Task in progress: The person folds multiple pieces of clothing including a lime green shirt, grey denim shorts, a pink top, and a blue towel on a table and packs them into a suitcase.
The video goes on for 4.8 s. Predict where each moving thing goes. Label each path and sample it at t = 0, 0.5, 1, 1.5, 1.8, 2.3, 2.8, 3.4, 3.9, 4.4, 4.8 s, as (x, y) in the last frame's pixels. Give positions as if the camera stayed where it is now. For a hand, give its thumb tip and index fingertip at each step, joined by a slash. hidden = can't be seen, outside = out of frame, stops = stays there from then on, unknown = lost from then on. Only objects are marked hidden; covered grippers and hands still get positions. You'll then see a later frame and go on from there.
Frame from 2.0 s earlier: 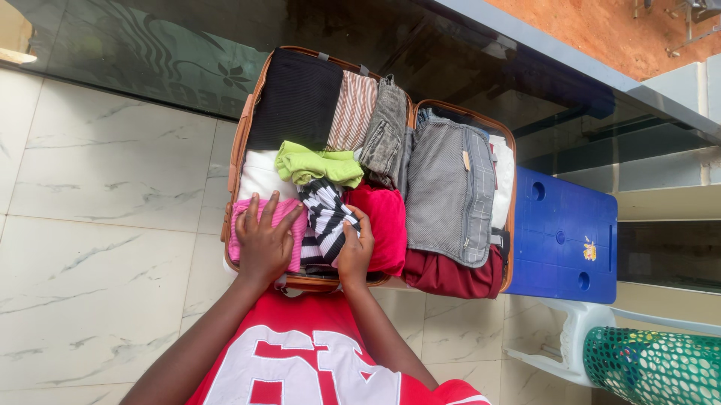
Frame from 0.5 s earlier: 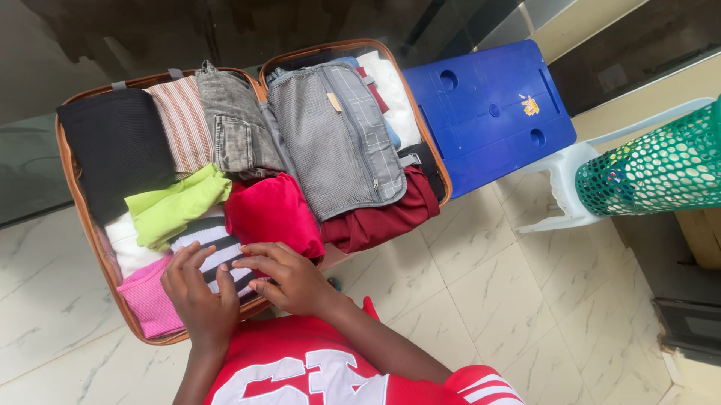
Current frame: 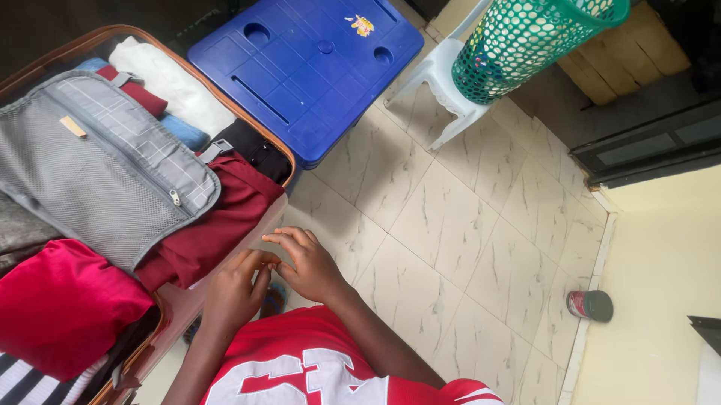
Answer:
blue Chelsea towel: hidden hidden hidden hidden hidden hidden (519, 67) (519, 67) (519, 67) (524, 62) (570, 7)
left hand: (268, 267)/(274, 260) (412, 172)/(417, 168) (447, 107)/(450, 108) (483, 76)/(483, 80) (509, 59)/(509, 60) (548, 51)/(551, 51) (566, 31)/(567, 31) (542, 38)/(542, 33) (504, 81)/(498, 82) (516, 77)/(508, 77) (570, 9)/(562, 16)
right hand: (277, 265)/(268, 237) (416, 172)/(418, 151) (457, 112)/(461, 100) (505, 66)/(507, 57) (520, 54)/(519, 44) (562, 44)/(560, 34) (579, 21)/(577, 15) (562, 32)/(560, 32) (543, 55)/(540, 55) (542, 56)/(539, 56) (582, 3)/(580, 8)

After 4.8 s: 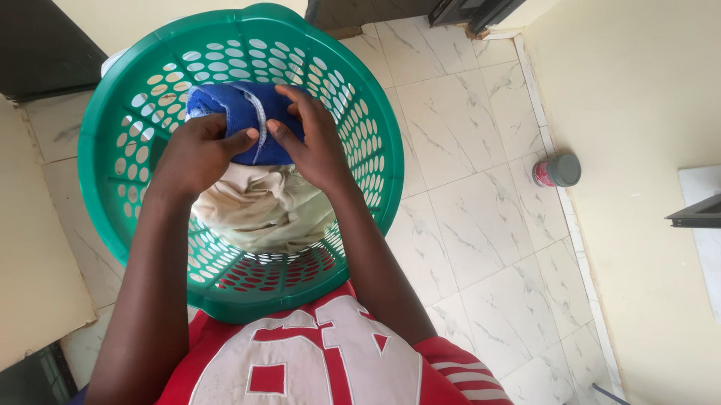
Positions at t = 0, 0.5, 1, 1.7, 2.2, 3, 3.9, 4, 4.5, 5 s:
blue Chelsea towel: (248, 121) (234, 216) (241, 343) outside outside outside outside outside outside outside
left hand: (251, 133)/(248, 138) (211, 157)/(201, 145) (232, 376)/(238, 310) outside outside outside outside outside outside outside
right hand: (265, 124)/(277, 89) (253, 182)/(269, 158) (285, 246)/(256, 253) outside outside outside outside outside outside outside

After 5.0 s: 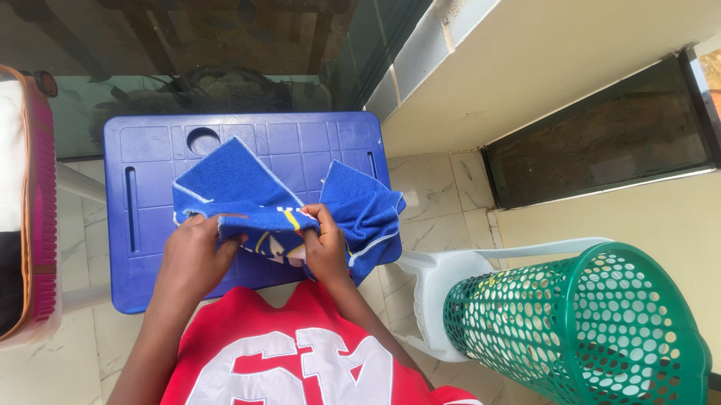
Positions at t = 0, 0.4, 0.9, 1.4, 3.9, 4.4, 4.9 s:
blue Chelsea towel: (276, 219) (249, 210) (260, 142) (276, 153) (243, 233) (243, 182) (219, 151)
left hand: (239, 235)/(238, 216) (54, 209)/(70, 205) (53, 263)/(69, 261) (55, 291)/(72, 292) unknown
right hand: (293, 227)/(293, 215) (327, 233)/(328, 225) (445, 119)/(457, 112) (561, 193)/(569, 188) (459, 273)/(454, 271) (406, 112)/(404, 114) (323, 112)/(339, 99)

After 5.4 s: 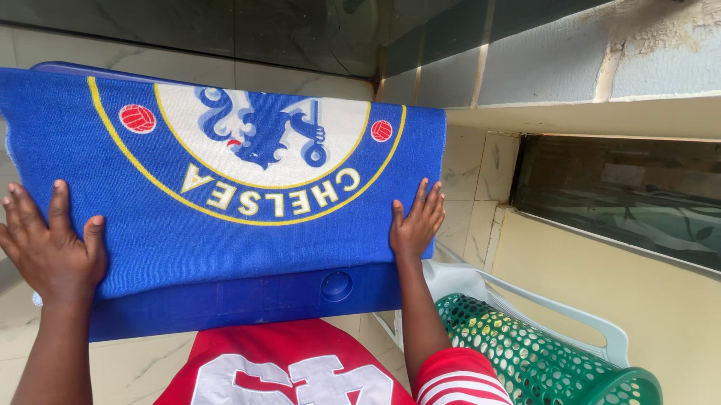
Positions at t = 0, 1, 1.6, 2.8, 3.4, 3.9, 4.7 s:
blue Chelsea towel: (237, 180) (265, 207) (184, 225) (205, 218) (209, 215) (197, 211) (229, 208)
left hand: (103, 213)/(57, 192) (149, 292)/(120, 289) (130, 266)/(147, 261) (149, 304)/(145, 298) (136, 283)/(126, 284) (228, 210)/(217, 173) (182, 276)/(165, 283)
right hand: (395, 200)/(427, 183) (432, 201)/(420, 189) (193, 301)/(198, 286) (285, 289)/(286, 253) (315, 278)/(299, 266) (225, 207)/(241, 164) (179, 352)/(176, 280)

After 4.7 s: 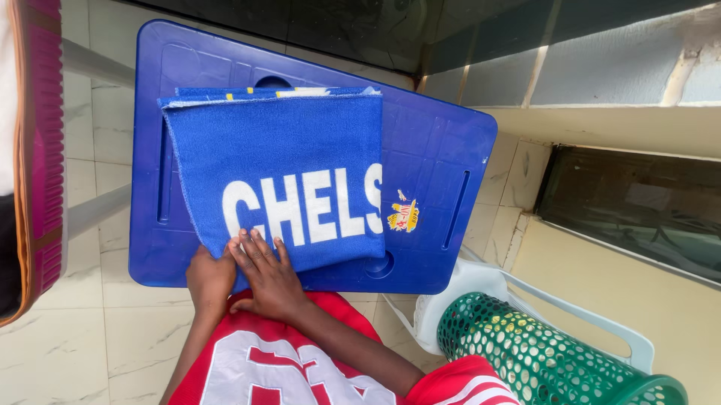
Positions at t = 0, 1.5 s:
blue Chelsea towel: (282, 180) (351, 225)
left hand: (235, 241)/(217, 247) (304, 173)/(283, 167)
right hand: (232, 311)/(232, 243) (403, 276)/(413, 268)

